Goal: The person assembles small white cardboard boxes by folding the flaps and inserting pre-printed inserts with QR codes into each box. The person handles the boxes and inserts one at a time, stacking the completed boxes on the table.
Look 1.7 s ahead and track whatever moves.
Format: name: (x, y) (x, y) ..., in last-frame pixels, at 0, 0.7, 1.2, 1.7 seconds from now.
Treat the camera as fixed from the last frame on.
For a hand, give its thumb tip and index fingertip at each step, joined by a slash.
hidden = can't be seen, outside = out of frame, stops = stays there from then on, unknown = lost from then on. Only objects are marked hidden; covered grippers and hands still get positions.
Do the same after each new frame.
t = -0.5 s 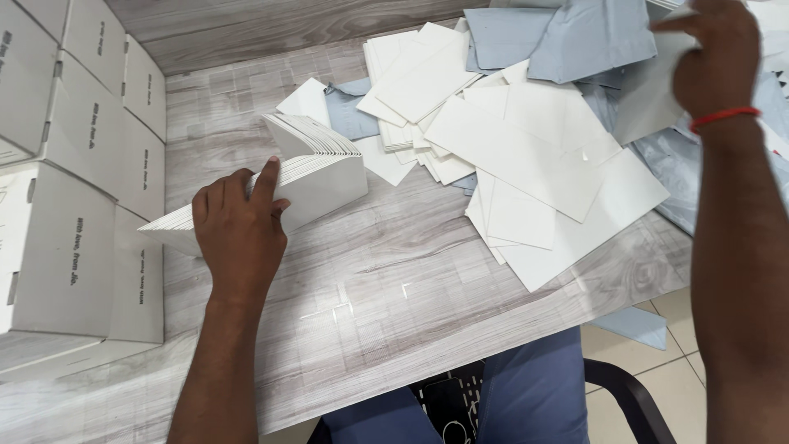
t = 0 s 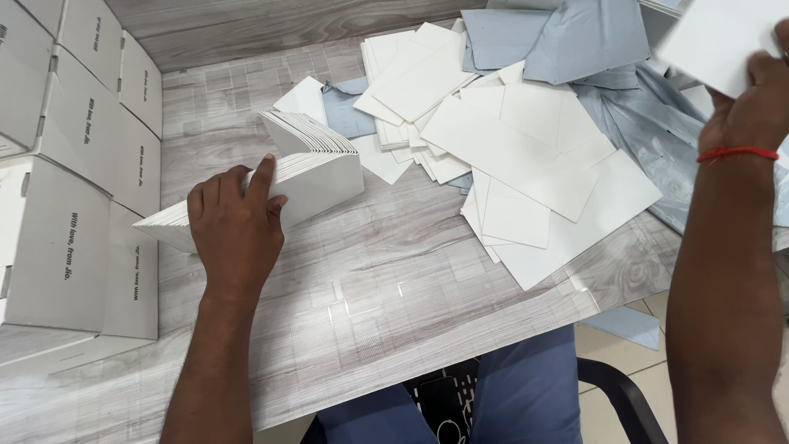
folded white insert card with QR code: (721, 43) (439, 108) (442, 96) (462, 99)
right hand: (734, 64)/(761, 30) (461, 106)/(475, 100) (485, 99)/(490, 52) (520, 89)/(524, 75)

